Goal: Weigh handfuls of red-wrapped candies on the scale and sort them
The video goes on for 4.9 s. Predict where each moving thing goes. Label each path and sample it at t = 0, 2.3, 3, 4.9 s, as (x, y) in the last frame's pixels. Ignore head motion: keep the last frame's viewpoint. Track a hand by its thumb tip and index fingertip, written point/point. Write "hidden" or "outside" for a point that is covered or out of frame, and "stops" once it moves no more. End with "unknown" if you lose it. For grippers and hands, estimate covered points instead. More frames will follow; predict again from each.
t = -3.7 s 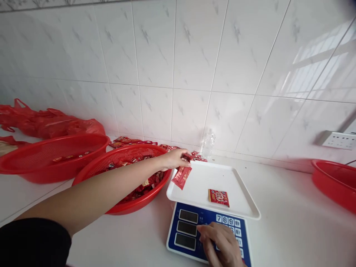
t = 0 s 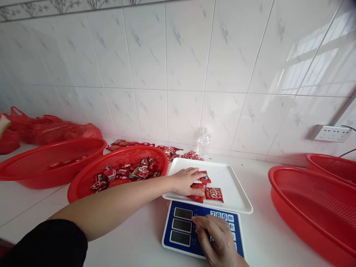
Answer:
handful of flat red candy packets: (199, 190) (199, 190) (187, 186) hidden
left hand: (205, 196)/(206, 174) (171, 205)/(177, 203) (170, 202)/(175, 201) (174, 203)/(179, 203)
right hand: (202, 227)/(193, 222) (290, 181)/(297, 183) (178, 194)/(175, 176) unknown

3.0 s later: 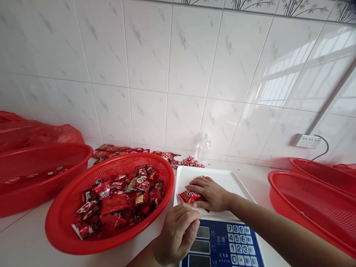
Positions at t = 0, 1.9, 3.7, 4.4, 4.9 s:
left hand: (196, 223)/(203, 222) (199, 223)/(207, 222) (151, 190)/(146, 170) (148, 195)/(149, 191) (163, 193)/(161, 181)

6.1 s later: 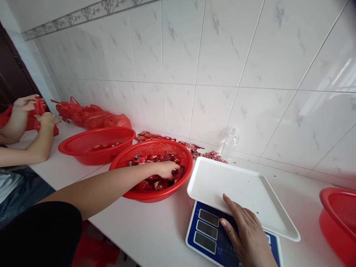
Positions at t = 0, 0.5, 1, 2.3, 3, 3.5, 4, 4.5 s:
handful of puffy red candy packets: hidden (178, 152) (213, 183) (223, 184) stops
small bunch of dark red candies: hidden hidden hidden hidden hidden hidden (171, 156) (197, 151)
right hand: (223, 220)/(225, 196) (223, 218)/(225, 195) (230, 214)/(231, 195) (229, 216)/(229, 196) (228, 216)/(228, 197) (228, 216)/(228, 197) (228, 215)/(228, 196) (228, 213)/(229, 194)

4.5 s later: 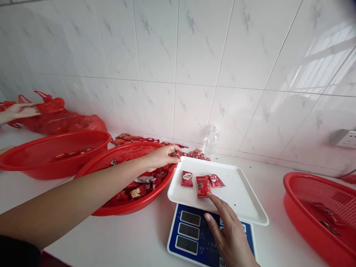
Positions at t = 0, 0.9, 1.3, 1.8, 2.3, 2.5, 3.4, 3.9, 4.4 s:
small bunch of dark red candies: (177, 154) (191, 168) (198, 174) stops
small red wrapped candy: hidden hidden hidden hidden (155, 165) (156, 163) (193, 180) stops
left hand: (181, 162)/(183, 154) (223, 197)/(221, 179) (186, 156)/(186, 156) unknown
right hand: (208, 216)/(209, 195) (208, 214)/(209, 194) (209, 218)/(209, 197) (210, 220)/(209, 198) (210, 219)/(208, 198) (210, 218)/(208, 199) (211, 217)/(211, 197) (222, 212)/(217, 200) (222, 211)/(216, 202)

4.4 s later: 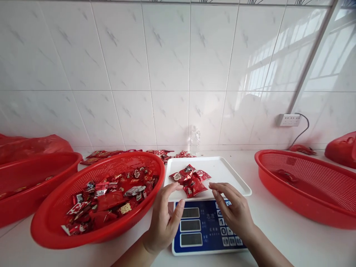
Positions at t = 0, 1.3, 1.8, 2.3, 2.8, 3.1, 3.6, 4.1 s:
handful of puffy red candy packets: (192, 183) (192, 183) (190, 185) (188, 179) (193, 173) (203, 171) (223, 150) (297, 158)
left hand: (179, 202)/(178, 186) (176, 196)/(172, 180) (173, 195)/(170, 177) (175, 195)/(172, 178) stops
right hand: (216, 194)/(209, 188) (194, 184)/(186, 179) (183, 179)/(184, 167) (178, 183)/(179, 174) (185, 167)/(190, 167) (189, 159)/(194, 163) (212, 148)/(216, 152) (285, 152)/(293, 160)

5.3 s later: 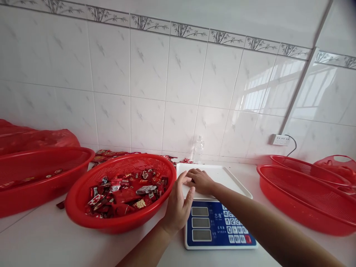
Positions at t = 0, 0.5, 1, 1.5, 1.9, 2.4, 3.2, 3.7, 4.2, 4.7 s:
small bunch of dark red candies: (191, 180) (216, 165) (304, 178) hidden hidden hidden hidden hidden hidden hidden
silver-white candy packet: (146, 190) (146, 190) (146, 190) (146, 190) (146, 190) (146, 190) (152, 188) (177, 172) (197, 181) (197, 181)
left hand: (192, 189)/(187, 173) (192, 190)/(189, 175) (194, 191)/(191, 175) (196, 195)/(193, 178) (196, 196)/(194, 180) (167, 173)/(167, 170) (161, 185)/(153, 190) (181, 162)/(178, 163) (167, 196)/(168, 185) (164, 187)/(159, 185)
right hand: (185, 183)/(184, 178) (216, 167)/(218, 168) (299, 174)/(297, 177) (259, 170)/(261, 169) (219, 207)/(215, 201) (227, 206)/(224, 201) (227, 203)/(224, 197) stops

